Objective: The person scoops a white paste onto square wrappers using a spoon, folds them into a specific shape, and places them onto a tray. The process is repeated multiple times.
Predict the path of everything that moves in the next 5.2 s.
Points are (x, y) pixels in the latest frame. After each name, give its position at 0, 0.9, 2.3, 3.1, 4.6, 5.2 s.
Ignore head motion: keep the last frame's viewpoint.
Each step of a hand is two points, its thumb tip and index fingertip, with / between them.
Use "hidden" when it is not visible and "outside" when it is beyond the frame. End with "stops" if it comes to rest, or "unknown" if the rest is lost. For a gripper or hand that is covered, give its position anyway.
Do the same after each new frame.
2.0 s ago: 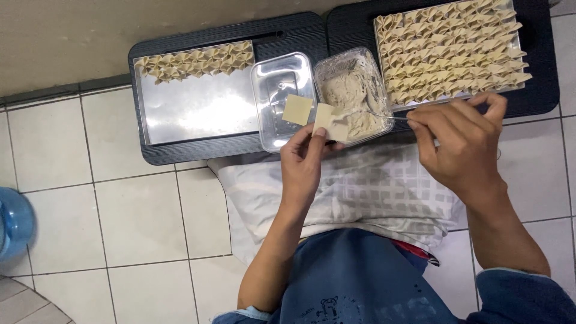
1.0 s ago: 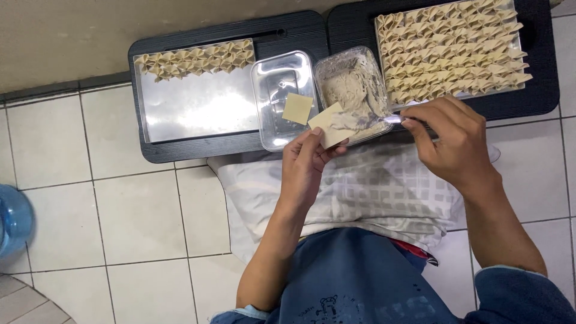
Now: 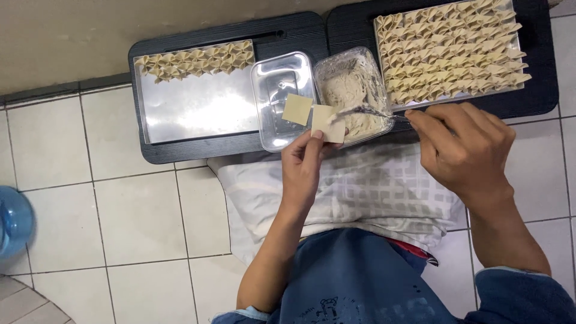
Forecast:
metal spoon: (390, 115) (388, 120) (384, 122) (404, 107) (399, 106) (377, 116)
square yellow dumpling wrapper: (328, 124) (329, 122) (322, 123) (319, 125) (318, 126) (315, 122)
left hand: (320, 135)/(336, 135) (322, 133)/(335, 140) (307, 132)/(326, 132) (305, 133)/(323, 133) stops
right hand: (428, 114)/(414, 116) (430, 118)/(407, 112) (418, 125)/(408, 119) (425, 106)/(420, 100) (412, 106)/(407, 98) (411, 118)/(394, 113)

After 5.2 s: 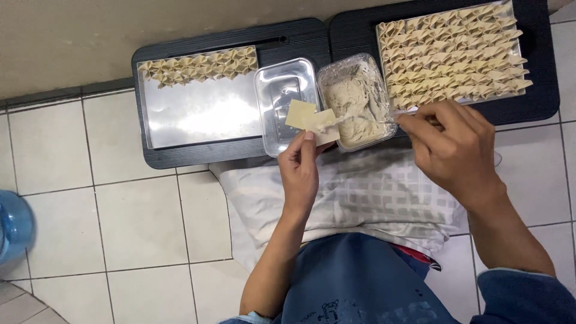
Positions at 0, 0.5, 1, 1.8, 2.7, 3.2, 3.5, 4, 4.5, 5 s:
square yellow dumpling wrapper: (321, 127) (320, 124) (324, 125) (326, 128) (327, 127) (330, 128) (330, 129) (328, 126) (332, 129) (334, 129)
left hand: (311, 135)/(327, 141) (318, 140)/(331, 134) (317, 137)/(329, 128) (312, 134)/(328, 142) (317, 137)/(330, 142) (320, 138)/(332, 135) (318, 139)/(331, 134) (315, 138)/(331, 133) (315, 136)/(336, 136) (323, 140)/(337, 137)
right hand: (418, 124)/(401, 119) (414, 122)/(396, 119) (424, 133)/(399, 122) (420, 127)/(400, 120) (431, 136)/(399, 122) (429, 135)/(398, 124) (431, 132)/(403, 119) (434, 129)/(406, 119) (434, 133)/(406, 124) (434, 136)/(406, 122)

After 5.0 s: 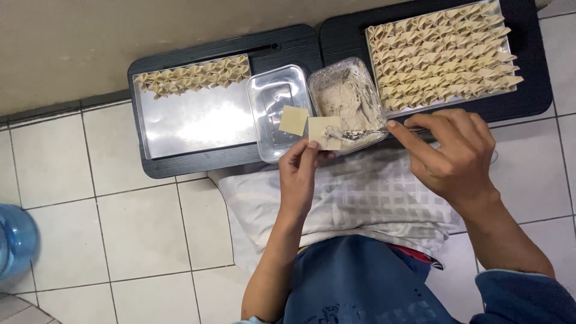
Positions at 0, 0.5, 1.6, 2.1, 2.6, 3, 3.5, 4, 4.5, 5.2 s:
metal spoon: (380, 131) (383, 128) (380, 131) (378, 133) (381, 124) (381, 118) (377, 125) (391, 110) (371, 103) (385, 96)
square yellow dumpling wrapper: (324, 133) (325, 134) (321, 132) (317, 129) (314, 130) (314, 130) (312, 129) (308, 129) (309, 134) (312, 133)
left hand: (314, 145)/(328, 141) (312, 143)/(327, 151) (313, 146)/(324, 134) (311, 143)/(327, 139) (305, 142)/(322, 136) (305, 142)/(322, 141) (303, 140)/(319, 144) (297, 138)/(311, 135) (297, 139)/(306, 129) (300, 138)/(309, 126)
right hand: (422, 137)/(393, 124) (425, 140)/(396, 122) (427, 126)/(400, 122) (424, 133)/(396, 128) (419, 121)/(408, 119) (421, 120)/(407, 117) (418, 119)/(400, 119) (401, 112)/(403, 105) (380, 95)/(385, 102) (394, 97)/(398, 91)

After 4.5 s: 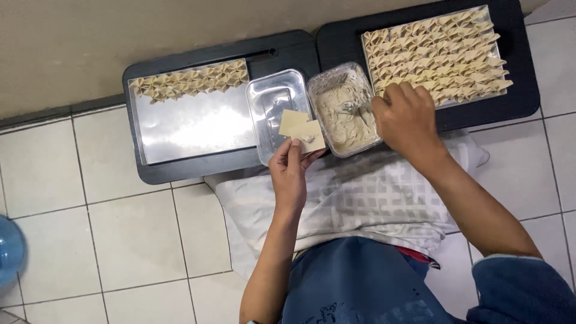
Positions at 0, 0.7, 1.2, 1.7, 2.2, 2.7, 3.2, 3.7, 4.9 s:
metal spoon: (367, 107) (381, 100) (392, 99) (378, 120) (372, 121) (369, 124) stops
left hand: (296, 142)/(304, 132) (300, 140)/(307, 129) (301, 138)/(314, 137) (304, 137)/(319, 132) (304, 139)/(319, 135) (301, 139)/(318, 142) (303, 142)/(322, 138) (305, 142)/(320, 134) (294, 141)/(309, 145)
right hand: (375, 99)/(380, 105) (388, 101)/(393, 95) (402, 100)/(403, 94) (392, 121)/(389, 112) (397, 118)/(389, 115) (399, 116)/(387, 116) (412, 122)/(388, 121) stops

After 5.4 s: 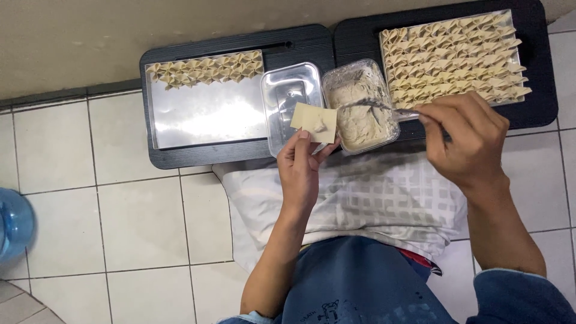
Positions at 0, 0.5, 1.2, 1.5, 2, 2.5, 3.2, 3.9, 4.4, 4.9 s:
metal spoon: (398, 111) (384, 119) (406, 135) stops
square yellow dumpling wrapper: (319, 125) (321, 127) (325, 129) (318, 130) (317, 131) (322, 128) (319, 129) (317, 130) (317, 131) (309, 133)
left hand: (304, 133)/(319, 140) (305, 132)/(314, 117) (310, 141)/(316, 125) (304, 141)/(311, 124) (301, 137)/(308, 122) (324, 149)/(323, 123) (323, 136)/(323, 127) (320, 136)/(320, 128) (320, 136)/(319, 132) (323, 135)/(323, 133)
right hand: (429, 110)/(422, 109) (396, 116)/(395, 115) (327, 146)/(335, 136) (325, 145)/(330, 139) (328, 140)/(330, 141) (333, 128)/(337, 131) (333, 124)/(336, 128) (330, 123)/(334, 127) (326, 123)/(330, 115) (320, 122)/(320, 117)

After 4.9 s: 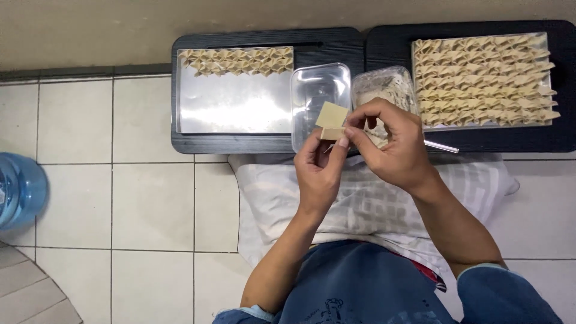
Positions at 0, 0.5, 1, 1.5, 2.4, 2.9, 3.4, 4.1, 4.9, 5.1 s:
square yellow dumpling wrapper: (334, 134) (330, 134) (334, 132) (338, 129) (345, 130) stops
left hand: (347, 138)/(348, 135) (341, 134)/(342, 138) (336, 133)/(341, 137) (353, 132)/(354, 136) (347, 133)/(349, 140) (360, 134)/(359, 136) (358, 133)/(359, 137) (350, 131)/(352, 135) (359, 133)/(358, 136) (361, 132)/(360, 134)
right hand: (347, 124)/(348, 120) (338, 127)/(341, 116) (342, 124)/(343, 114) (347, 123)/(350, 111) (354, 123)/(355, 113) (353, 124)/(354, 113) (354, 124)/(354, 114) (353, 123)/(353, 114) (356, 122)/(358, 113) (356, 121)/(358, 112)

